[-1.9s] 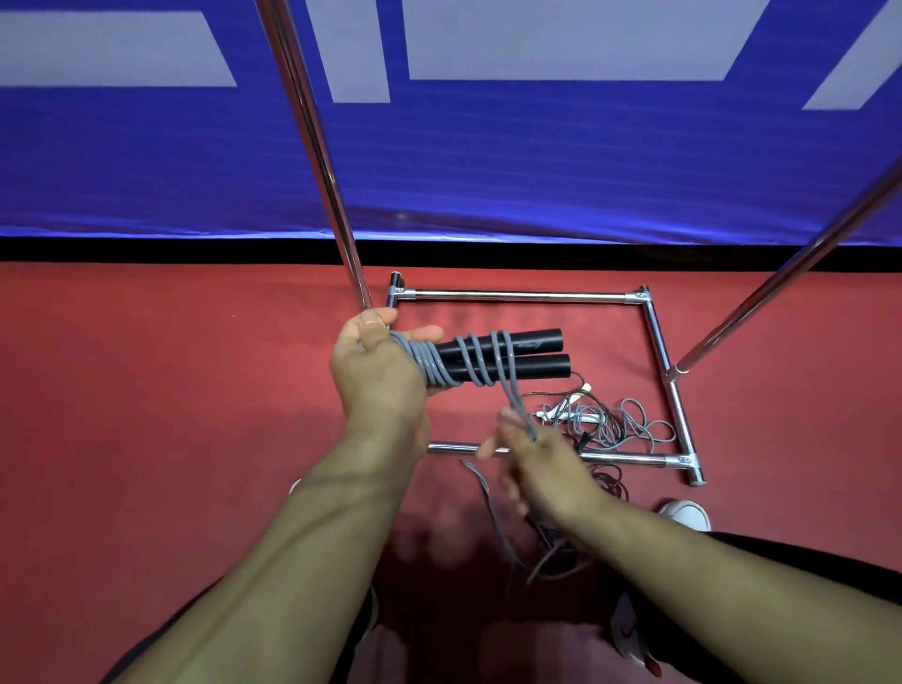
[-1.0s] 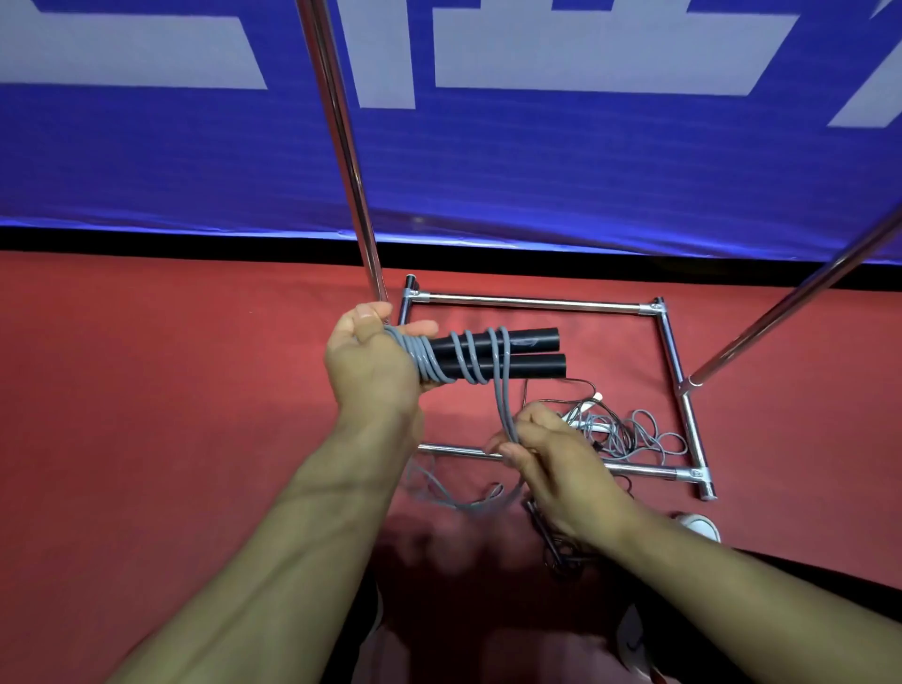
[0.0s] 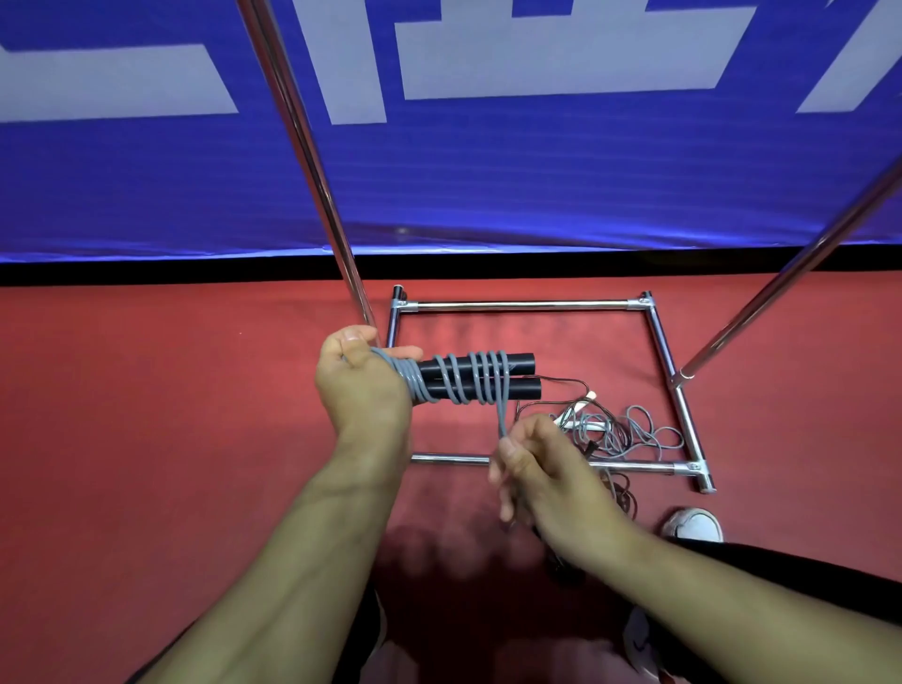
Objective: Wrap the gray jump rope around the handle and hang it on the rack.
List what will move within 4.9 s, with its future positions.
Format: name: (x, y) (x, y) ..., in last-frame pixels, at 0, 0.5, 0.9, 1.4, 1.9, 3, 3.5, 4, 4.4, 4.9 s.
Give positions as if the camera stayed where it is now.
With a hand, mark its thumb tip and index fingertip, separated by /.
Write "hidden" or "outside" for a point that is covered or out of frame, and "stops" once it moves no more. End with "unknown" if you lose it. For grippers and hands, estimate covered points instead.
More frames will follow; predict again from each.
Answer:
gray jump rope with black handles: (451, 378) (448, 386) (458, 385) (473, 388) (479, 400) (495, 473) (462, 398) (421, 368) (450, 384) (436, 375)
left hand: (346, 335)/(375, 334) (341, 332)/(373, 333) (352, 344)/(381, 344) (370, 346)/(400, 348) (399, 353)/(429, 362) (448, 375)/(467, 399) (382, 348)/(409, 351) (336, 344)/(360, 344) (374, 352)/(393, 348) (363, 351)/(380, 345)
right hand: (498, 441)/(503, 447) (485, 436)/(473, 447) (506, 401)/(465, 428) (530, 373)/(484, 412) (508, 374)/(476, 395) (527, 381)/(500, 364) (524, 454)/(539, 447) (499, 438)/(472, 458) (466, 475)/(466, 505) (487, 461)/(480, 475)

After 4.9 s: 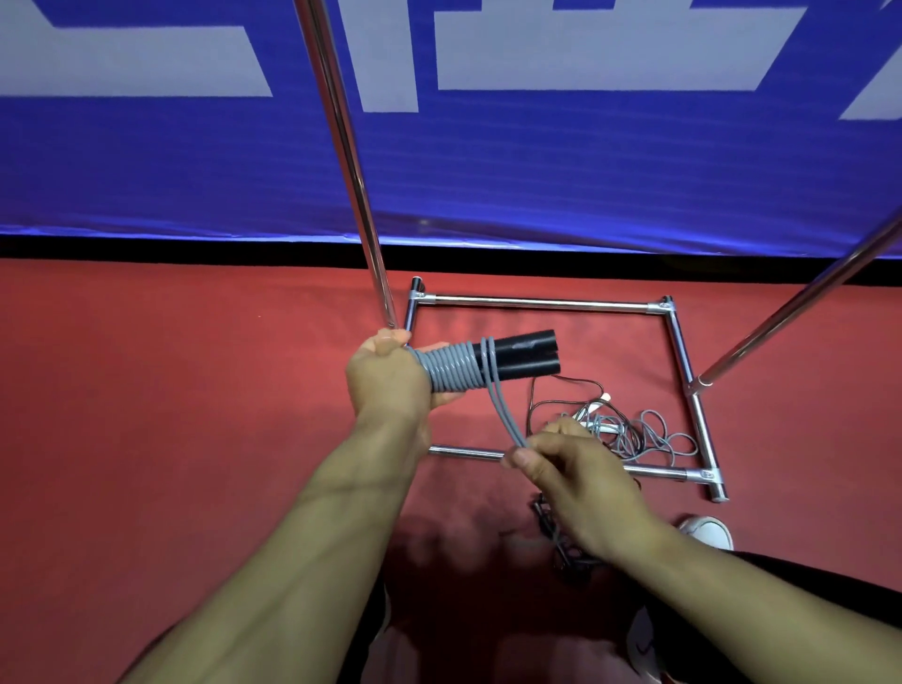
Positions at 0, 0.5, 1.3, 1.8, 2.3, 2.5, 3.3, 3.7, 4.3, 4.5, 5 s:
gray jump rope with black handles: (462, 365) (497, 389) (477, 381) (452, 362) (479, 375) (454, 363) (477, 373) (484, 372) (512, 387) (519, 389) (522, 404)
left hand: (391, 337)/(409, 332) (434, 339)/(454, 346) (391, 332)/(416, 332) (363, 333)/(386, 329) (403, 337)/(423, 336) (370, 341)/(392, 335) (393, 341)/(412, 335) (390, 329)/(418, 331) (428, 352)/(449, 352) (429, 334)/(458, 340) (436, 336)/(466, 344)
right hand: (509, 453)/(501, 467) (593, 368)/(572, 343) (542, 451)/(548, 439) (542, 405)/(507, 421) (522, 415)/(535, 463) (542, 397)/(558, 452) (545, 405)/(519, 414) (540, 389)/(509, 405) (555, 376)/(512, 365) (551, 381)/(560, 463) (536, 438)/(518, 492)

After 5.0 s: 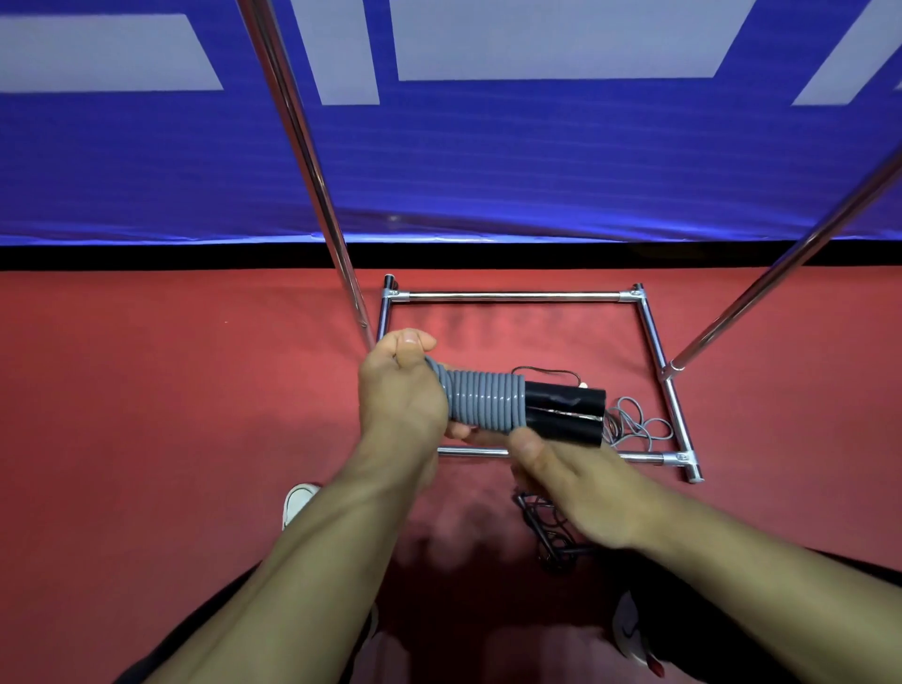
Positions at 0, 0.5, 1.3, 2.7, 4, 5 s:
gray jump rope with black handles: (493, 402) (496, 428) (452, 364) (457, 371) (453, 378) (430, 362)
left hand: (403, 335)/(434, 343) (417, 332)/(443, 350) (383, 360)/(391, 346) (374, 341)/(392, 336) (351, 326)/(380, 327) (327, 335)/(352, 329)
right hand: (509, 437)/(493, 492) (536, 449)/(493, 415) (487, 435)/(469, 453) (523, 431)/(497, 440) (486, 446)/(469, 485) (489, 463)/(486, 443)

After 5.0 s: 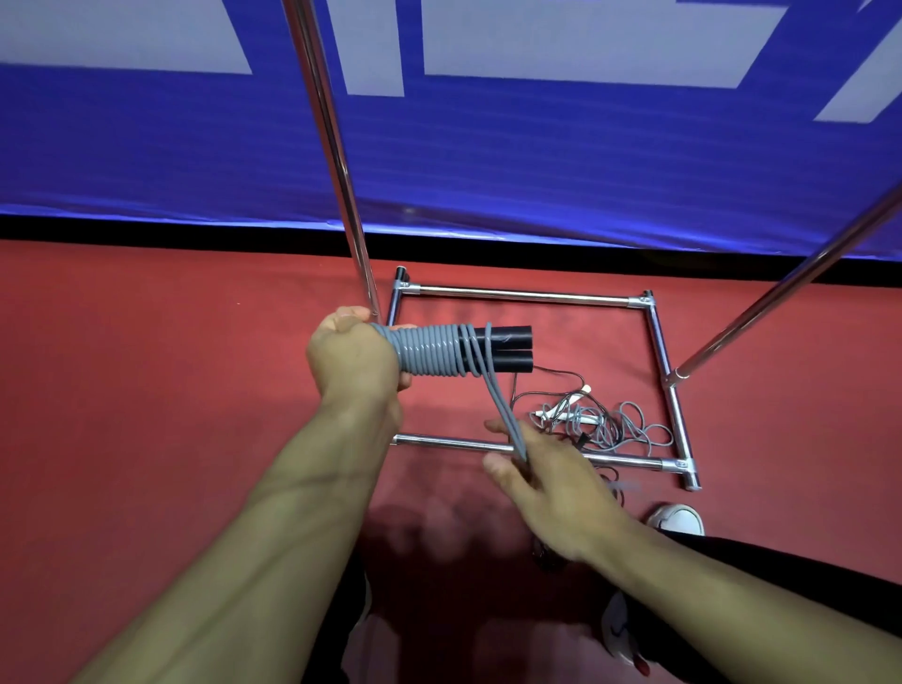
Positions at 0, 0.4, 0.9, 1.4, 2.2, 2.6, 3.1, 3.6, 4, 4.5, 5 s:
gray jump rope with black handles: (443, 350) (457, 361) (463, 403) (455, 367) (429, 341) (438, 346) (454, 357) (474, 379) (472, 373) (477, 369) (491, 380)
left hand: (345, 317)/(370, 312) (361, 319)/(384, 318) (397, 328)/(421, 337) (364, 312)/(391, 315) (335, 321)/(353, 311) (346, 326)/(365, 315) (359, 321)/(379, 317) (389, 318)/(415, 320) (376, 323)/(400, 323) (381, 329)/(407, 327) (396, 341)/(418, 338)
right hand: (494, 450)/(491, 433) (489, 450)/(468, 461) (552, 407)/(513, 373) (555, 394)/(527, 389) (511, 418)/(470, 421) (541, 446)/(498, 382) (514, 410)/(518, 423) (546, 413)/(532, 427) (513, 411)/(482, 413) (544, 381)/(517, 341) (528, 389)/(533, 452)

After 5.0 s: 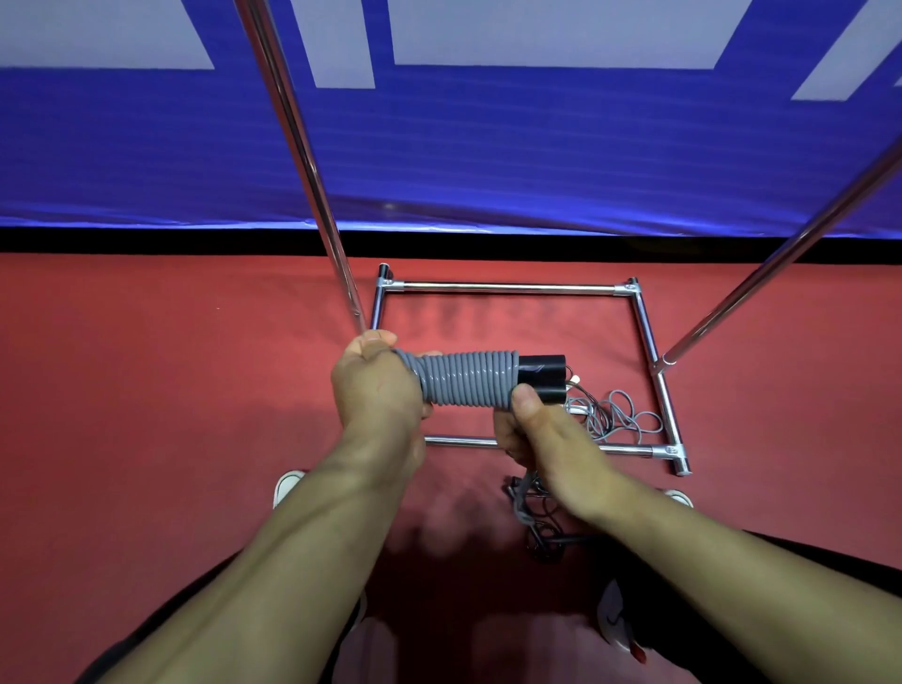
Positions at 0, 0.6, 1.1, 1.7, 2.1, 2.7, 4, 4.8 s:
gray jump rope with black handles: (471, 379) (398, 332) (443, 360) (469, 428) (462, 401) (445, 376) (464, 374) (475, 378)
left hand: (372, 343)/(394, 339) (309, 333)/(312, 316) (343, 323)/(359, 318) (403, 338)/(425, 361) (372, 328)/(402, 331) (342, 326)/(366, 323) (367, 348)/(381, 336) (372, 359)/(389, 344)
right hand: (507, 388)/(516, 452) (512, 426)/(492, 431) (520, 446)/(490, 438) (538, 368)/(586, 384) (549, 433)/(550, 434) (501, 419)/(475, 431) (492, 427)/(462, 417) (538, 366)/(511, 360)

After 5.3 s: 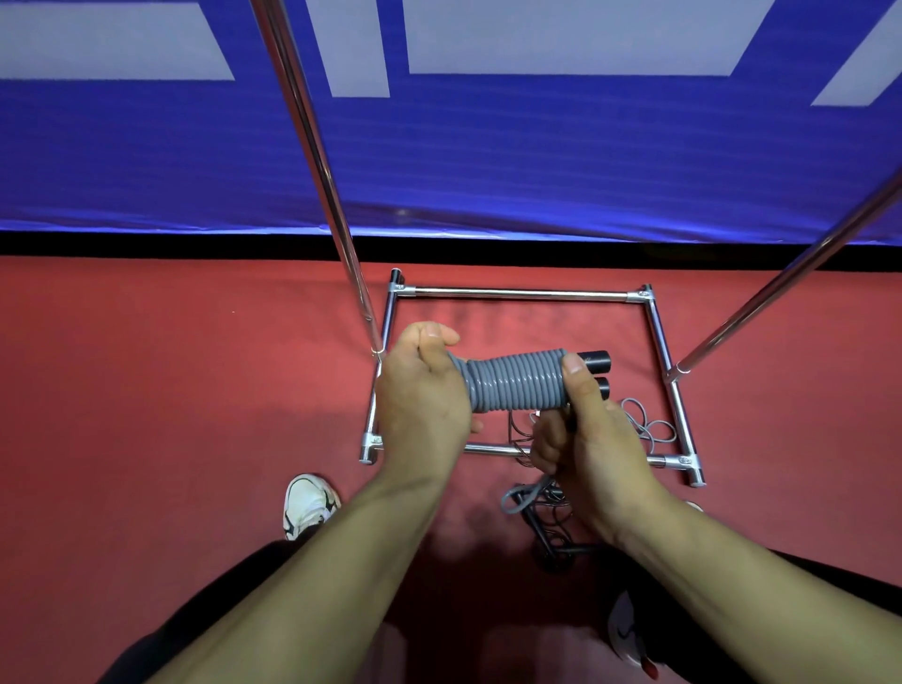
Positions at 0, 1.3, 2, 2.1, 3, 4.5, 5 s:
gray jump rope with black handles: (513, 382) (589, 469) outside outside outside outside outside
left hand: (421, 335)/(456, 342) (550, 315)/(578, 344) (818, 552)/(852, 595) (862, 601)/(887, 645) outside outside outside
right hand: (561, 358)/(575, 423) (468, 524)/(491, 555) outside outside outside/(832, 660) outside outside

